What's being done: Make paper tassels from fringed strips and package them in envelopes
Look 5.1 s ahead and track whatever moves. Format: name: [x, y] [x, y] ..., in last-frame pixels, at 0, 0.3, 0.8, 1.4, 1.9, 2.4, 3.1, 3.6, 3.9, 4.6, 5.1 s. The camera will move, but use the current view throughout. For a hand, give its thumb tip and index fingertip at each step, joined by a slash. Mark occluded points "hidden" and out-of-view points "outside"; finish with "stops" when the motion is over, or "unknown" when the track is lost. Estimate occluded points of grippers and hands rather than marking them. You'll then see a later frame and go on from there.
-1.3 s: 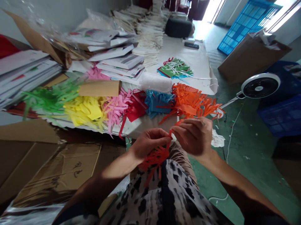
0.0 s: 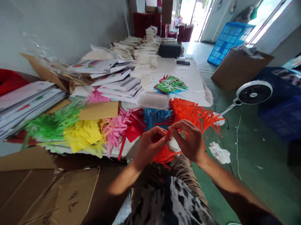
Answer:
orange fringed paper tassel: [165, 152] [158, 149] [152, 147] [150, 155] [154, 158] [158, 162] [161, 162] [165, 164] [171, 161] [228, 110] [211, 123]
left hand: [172, 136]/[167, 138] [161, 129]/[158, 132] [152, 128]/[153, 128] [151, 132]/[152, 134] [158, 140]/[157, 142] [163, 145]/[162, 144] [168, 150]/[163, 145] [175, 153]/[173, 148] [173, 157]/[172, 165] [160, 136]/[160, 137] [154, 125]/[156, 127]
right hand: [171, 129]/[170, 133] [161, 110]/[159, 112] [160, 103]/[159, 104] [157, 104]/[157, 103] [160, 134]/[160, 134] [163, 142]/[163, 139] [168, 146]/[169, 149] [174, 150]/[175, 153] [189, 146]/[188, 147] [232, 122]/[230, 113] [189, 132]/[184, 128]

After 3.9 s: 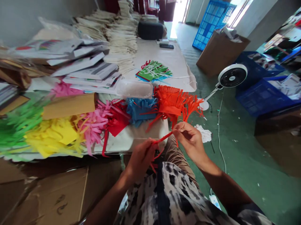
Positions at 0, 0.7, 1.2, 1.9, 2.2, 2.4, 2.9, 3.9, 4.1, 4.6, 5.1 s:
orange fringed paper tassel: [155, 149] [210, 92] [196, 108] stops
blue fringed paper sheet: [142, 109] [142, 109] [142, 109] [142, 109] [142, 109] [142, 109] [142, 109] [140, 111] [141, 111] [140, 106] [145, 101]
narrow orange paper strip: [149, 112] [149, 112] [149, 112] [147, 110] [146, 111] [146, 111] [136, 111] [138, 103] hidden hidden hidden
left hand: [157, 144]/[158, 152] [144, 126]/[145, 128] [138, 116]/[141, 118] [137, 115]/[137, 115] [137, 115]/[138, 112] [138, 116]/[138, 113] [125, 114]/[125, 112] [135, 112]/[133, 111] [136, 115]/[135, 110] [138, 114]/[132, 110] [131, 112]/[131, 103]
right hand: [171, 131]/[171, 133] [211, 103]/[209, 94] [173, 119]/[168, 115] [195, 131]/[196, 129] [192, 131]/[197, 131] [161, 124]/[160, 120] [141, 115]/[143, 117] [138, 106]/[139, 106] [138, 103]/[138, 104] [142, 93]/[144, 94] [147, 88]/[148, 88]

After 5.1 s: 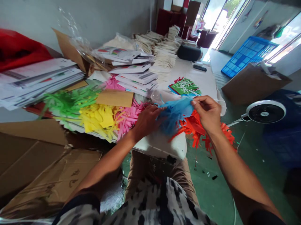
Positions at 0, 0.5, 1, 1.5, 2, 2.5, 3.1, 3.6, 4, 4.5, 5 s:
blue fringed paper sheet: [178, 111] [188, 102] [205, 90] [203, 114] [187, 133] [181, 145] [188, 136] [166, 146] [167, 146] [168, 147] [168, 149]
left hand: [165, 117]/[166, 110] [167, 119]/[168, 113] [160, 121]/[165, 113] [158, 111]/[168, 107] [192, 132]/[187, 133] [185, 141]/[182, 137] [180, 148]/[170, 149] [143, 151]/[154, 132] [159, 163]/[169, 159] [161, 166]/[169, 160] [160, 164]/[168, 159]
right hand: [190, 102]/[191, 103] [211, 84]/[212, 87] [239, 69]/[241, 71] [222, 113]/[222, 114] [203, 135]/[203, 135] [191, 143]/[191, 144] [208, 130]/[212, 133] [182, 165]/[177, 167] [183, 163]/[181, 158] [172, 173]/[170, 161] [179, 172]/[176, 159]

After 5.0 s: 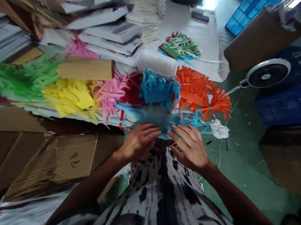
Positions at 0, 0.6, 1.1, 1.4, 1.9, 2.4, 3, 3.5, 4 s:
left hand: [154, 139]/[163, 133] [151, 127]/[151, 127] [150, 123]/[147, 126] [147, 123]/[146, 124] [102, 131]/[115, 115] [165, 144]/[165, 129] [157, 143]/[162, 131] [158, 145]/[167, 140] [154, 131]/[155, 131]
right hand: [174, 143]/[170, 133] [170, 123]/[173, 128] [169, 117]/[174, 121] [169, 118]/[174, 122] [170, 120]/[175, 125] [172, 118]/[178, 120] [170, 136]/[164, 127] [171, 138]/[167, 132] [173, 132]/[174, 133]

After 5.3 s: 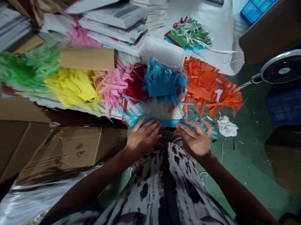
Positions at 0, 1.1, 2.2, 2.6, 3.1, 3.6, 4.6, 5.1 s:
blue fringed paper sheet: [168, 123] [170, 122] [168, 121] [173, 121] [169, 120] [167, 120] [162, 128] [160, 133]
left hand: [160, 135]/[164, 127] [165, 125]/[167, 123] [155, 123]/[162, 122] [165, 126]/[169, 124] [165, 121]/[163, 120] [161, 118]/[157, 118] [152, 131]/[158, 132] [172, 125]/[174, 123]
right hand: [184, 131]/[176, 127] [174, 124]/[173, 124] [182, 127]/[176, 123] [184, 128]/[179, 126] [175, 121]/[174, 122] [176, 119]/[179, 122] [168, 134]/[166, 130] [180, 117]/[177, 118]

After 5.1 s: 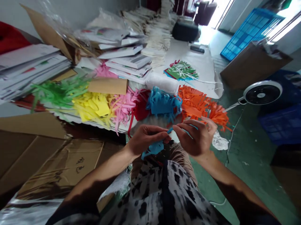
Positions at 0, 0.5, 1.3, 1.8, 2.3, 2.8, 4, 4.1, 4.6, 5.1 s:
blue fringed paper sheet: [161, 141] [170, 134] [154, 125] [151, 124] [149, 127] [160, 131] [169, 140] [169, 140] [173, 139] [180, 149]
left hand: [170, 134]/[171, 133] [175, 120]/[173, 121] [162, 113]/[159, 114] [155, 110]/[153, 114] [156, 114]/[153, 116] [168, 123]/[167, 123] [182, 133]/[180, 134] [182, 133]/[179, 127] [184, 135]/[182, 131] [184, 141]/[180, 149]
right hand: [176, 129]/[174, 130] [176, 113]/[174, 116] [160, 108]/[161, 112] [163, 87]/[165, 88] [166, 84]/[164, 84] [173, 121]/[171, 119] [183, 130]/[181, 132] [185, 129]/[184, 130] [186, 132]/[186, 135] [189, 136]/[184, 139]

